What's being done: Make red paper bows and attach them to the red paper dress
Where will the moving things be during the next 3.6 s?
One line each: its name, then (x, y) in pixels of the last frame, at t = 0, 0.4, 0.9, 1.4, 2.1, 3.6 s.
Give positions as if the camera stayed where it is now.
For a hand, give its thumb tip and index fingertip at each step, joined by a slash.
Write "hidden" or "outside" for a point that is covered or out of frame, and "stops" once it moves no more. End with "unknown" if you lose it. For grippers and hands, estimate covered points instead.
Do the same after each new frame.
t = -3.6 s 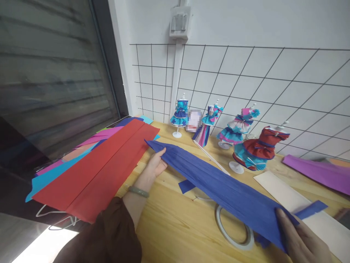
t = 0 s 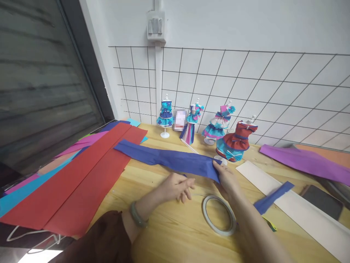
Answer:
long dark blue paper strip: (167, 159) (169, 162) (171, 160) (171, 157) (175, 158) (153, 198)
red crepe paper sheet: (82, 179) (82, 179) (82, 179) (82, 179) (82, 179) (96, 168)
left hand: (194, 180)/(195, 191) (180, 164)/(189, 165) (174, 158)/(180, 157) (173, 156)/(177, 154) (156, 151)/(159, 150) (117, 178)/(117, 173)
right hand: (212, 161)/(211, 164) (208, 166)/(204, 169) (212, 172)/(210, 176) (204, 175)/(202, 170) (215, 172)/(215, 169) (195, 175)/(194, 164)

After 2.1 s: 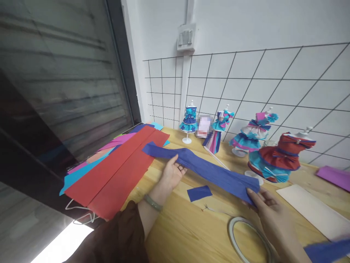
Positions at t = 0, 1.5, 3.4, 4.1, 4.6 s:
long dark blue paper strip: (197, 165) (172, 202) (175, 207) stops
red crepe paper sheet: (120, 169) (123, 164) (105, 175) (108, 174) (134, 141)
turquoise crepe paper sheet: (82, 174) (82, 174) (135, 139) (131, 146) (99, 161)
left hand: (178, 155)/(181, 155) (141, 175)/(141, 171) (131, 146)/(130, 149) (133, 146)/(135, 142) (155, 149)/(157, 147)
right hand: (245, 189)/(245, 185) (220, 188)/(219, 175) (190, 213)/(186, 200) stops

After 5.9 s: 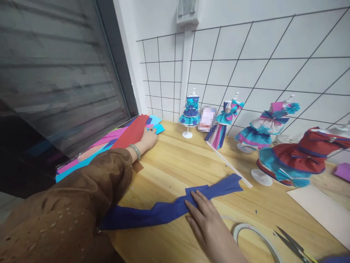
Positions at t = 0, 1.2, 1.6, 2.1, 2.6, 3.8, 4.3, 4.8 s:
long dark blue paper strip: (176, 207) (176, 207) (176, 207) (176, 212) (165, 174) (155, 150) stops
small turquoise paper flower: hidden (203, 195) (215, 197) (234, 188) (231, 190) (225, 192) (222, 192) (217, 190)
left hand: (156, 138)/(156, 140) (199, 193)/(199, 194) (217, 210)/(213, 200) (196, 210)/(193, 191) (171, 171)/(168, 170) (232, 199)/(227, 184) (221, 190)/(220, 191) (217, 189)/(217, 187)
right hand: (190, 216)/(185, 202) (206, 204)/(204, 191) (215, 201)/(213, 197) (235, 190)/(235, 188) (231, 192)/(231, 189) (226, 197)/(225, 195) (224, 195)/(221, 192) (223, 194)/(220, 194)

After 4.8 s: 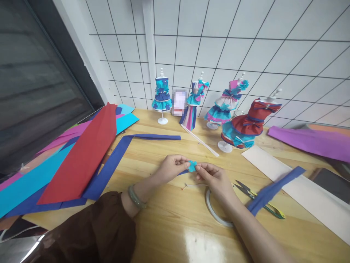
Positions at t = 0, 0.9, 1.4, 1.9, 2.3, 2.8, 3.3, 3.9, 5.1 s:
short dark blue paper strip: (275, 188) (275, 188) (275, 188) (275, 188) (275, 188) (277, 186) (252, 168) stops
yellow and black scissors: (258, 199) (258, 199) (258, 199) (258, 199) (258, 199) (258, 199) (258, 199) (253, 197) (211, 185)
left hand: (192, 165)/(192, 163) (180, 165)/(183, 158) (187, 159)/(190, 157) (197, 169)/(198, 173) (199, 175)/(197, 173) (200, 176)/(198, 174) (203, 177)/(199, 175) (207, 178)/(204, 182) (209, 188)/(208, 191)
right hand: (196, 167)/(194, 169) (201, 170)/(197, 166) (202, 184)/(197, 188) (206, 181)/(201, 183) (222, 180)/(216, 178) (271, 193)/(261, 187) (243, 165)/(237, 158) (267, 214)/(255, 199) (207, 183)/(208, 192)

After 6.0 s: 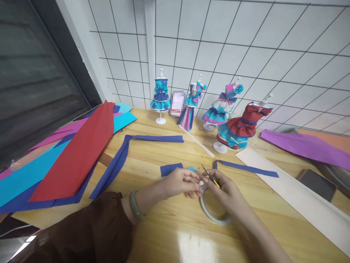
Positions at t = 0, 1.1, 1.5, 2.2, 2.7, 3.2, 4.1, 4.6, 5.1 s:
yellow and black scissors: (213, 180) (211, 181) (213, 195) (212, 195) (212, 195) (213, 194) (235, 177) (251, 194) (251, 194)
small piece of white tape: hidden hidden hidden hidden hidden (200, 183) (197, 176) (199, 179) (198, 179)
left hand: (204, 187)/(202, 183) (203, 184)/(203, 188) (201, 176)/(199, 182) (203, 179)/(202, 184) (203, 180)/(202, 187) (204, 180)/(202, 187) (200, 173)/(197, 179) stops
right hand: (204, 179)/(203, 179) (203, 182)/(203, 189) (216, 186)/(217, 206) (211, 187)/(211, 203) (210, 188)/(212, 204) (210, 190)/(212, 204) (233, 178)/(235, 185) (214, 185)/(208, 183) (214, 189)/(207, 189)

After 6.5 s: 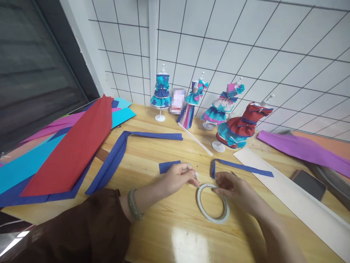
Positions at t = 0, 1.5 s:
white tape roll: (212, 202) (213, 212)
small piece of white tape: (196, 175) (190, 172)
left hand: (200, 171)/(198, 177) (200, 175)/(204, 170)
right hand: (215, 189)/(215, 183) (209, 174)/(208, 181)

